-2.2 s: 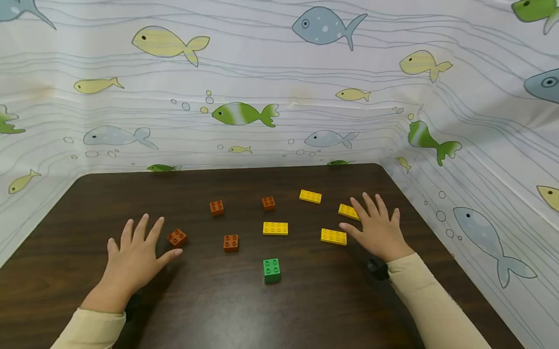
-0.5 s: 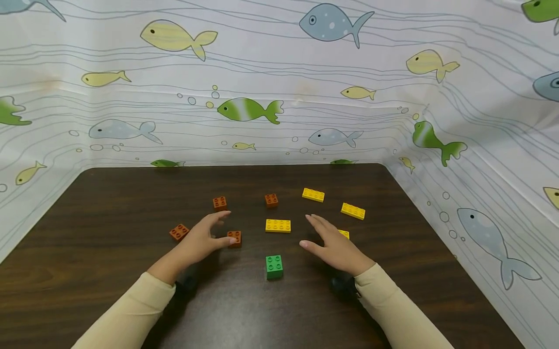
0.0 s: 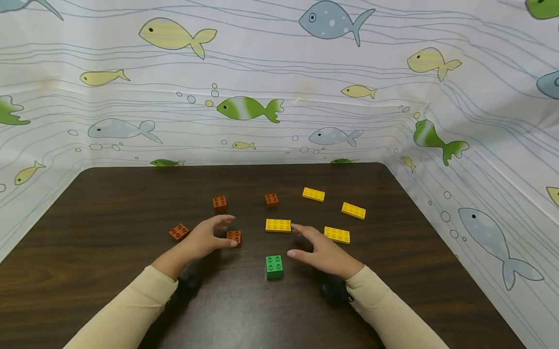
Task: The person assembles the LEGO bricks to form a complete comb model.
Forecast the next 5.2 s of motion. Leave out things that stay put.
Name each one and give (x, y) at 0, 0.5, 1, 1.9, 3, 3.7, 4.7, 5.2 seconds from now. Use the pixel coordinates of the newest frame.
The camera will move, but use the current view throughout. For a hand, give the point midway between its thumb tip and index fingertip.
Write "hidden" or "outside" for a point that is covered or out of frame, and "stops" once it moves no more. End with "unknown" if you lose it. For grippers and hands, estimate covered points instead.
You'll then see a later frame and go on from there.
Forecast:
orange square brick: (234, 238) (234, 238) (234, 238) (233, 237) (251, 240) (266, 254) (272, 260) (273, 260)
left hand: (230, 231) (231, 236) (230, 239) (229, 242) (249, 245) (263, 259) (270, 267) (271, 268)
right hand: (286, 240) (274, 253) (268, 268) stops

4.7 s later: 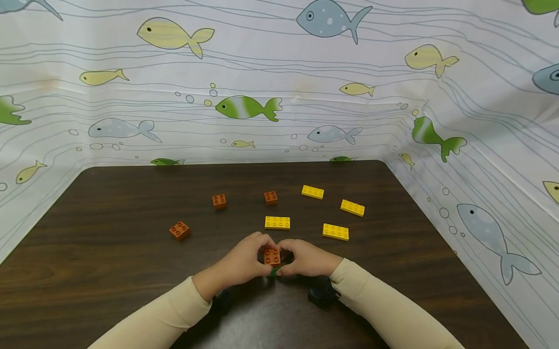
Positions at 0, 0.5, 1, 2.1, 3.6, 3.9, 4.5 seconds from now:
right hand: (269, 269) (268, 268) (272, 262) (271, 263) (321, 217) (331, 218) (335, 230)

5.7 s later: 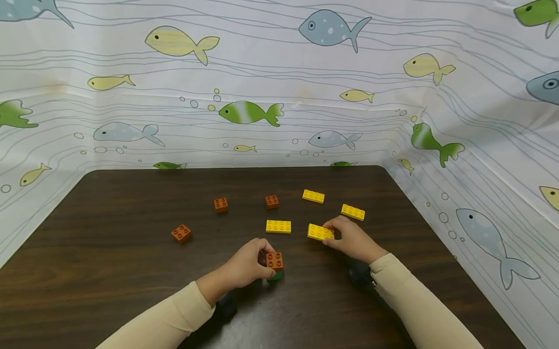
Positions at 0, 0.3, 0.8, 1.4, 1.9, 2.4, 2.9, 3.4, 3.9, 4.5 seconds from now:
flat yellow rectangular brick: (321, 233) (310, 235) (298, 239) (288, 252) (283, 257) stops
left hand: (270, 267) (270, 268) (270, 268) (270, 268) (270, 268) (270, 268) (270, 263) (269, 263) (268, 263) (235, 226)
right hand: (320, 238) (308, 240) (297, 245) (286, 257) (281, 262) stops

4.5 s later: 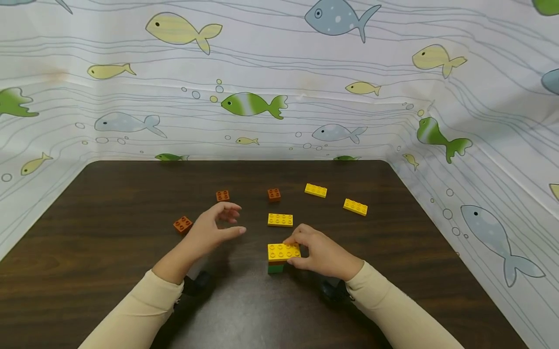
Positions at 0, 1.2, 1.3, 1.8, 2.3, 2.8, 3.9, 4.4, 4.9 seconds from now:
orange square brick: (183, 225) (183, 225) (183, 225) (183, 225) (184, 226) (184, 226) (204, 216) (229, 220) (253, 227)
left hand: (237, 220) (176, 214) (175, 216) (176, 224) (178, 229) (176, 230) (199, 220) (225, 224) (248, 231)

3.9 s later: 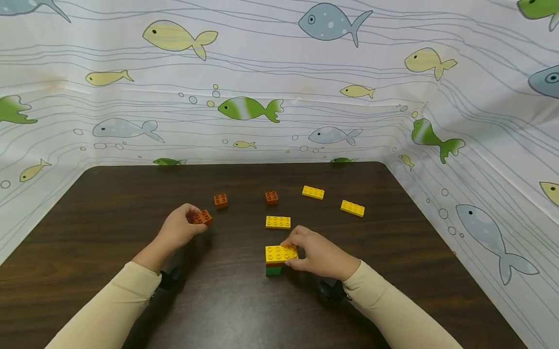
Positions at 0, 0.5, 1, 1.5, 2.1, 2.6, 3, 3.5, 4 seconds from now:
orange square brick: (201, 218) (226, 221) (249, 228) (266, 238) (274, 248) stops
left hand: (197, 223) (222, 226) (245, 233) (261, 243) (270, 252) stops

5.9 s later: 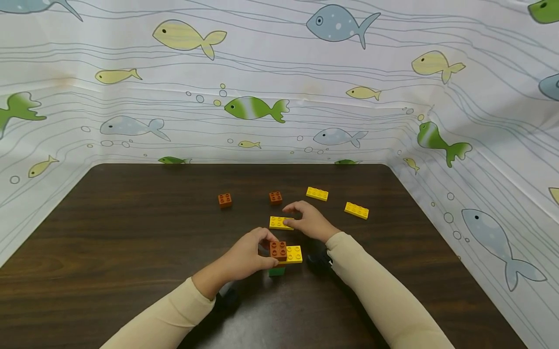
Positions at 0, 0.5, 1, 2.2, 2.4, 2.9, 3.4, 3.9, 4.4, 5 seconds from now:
flat yellow rectangular brick: (282, 223) (282, 223) (281, 224) (290, 226) (293, 225) (297, 228) (295, 237) (292, 244) (288, 246) (286, 245)
right hand: (279, 219) (278, 225) (278, 227) (287, 229) (290, 228) (294, 231) (293, 241) (288, 247) (285, 249) (283, 249)

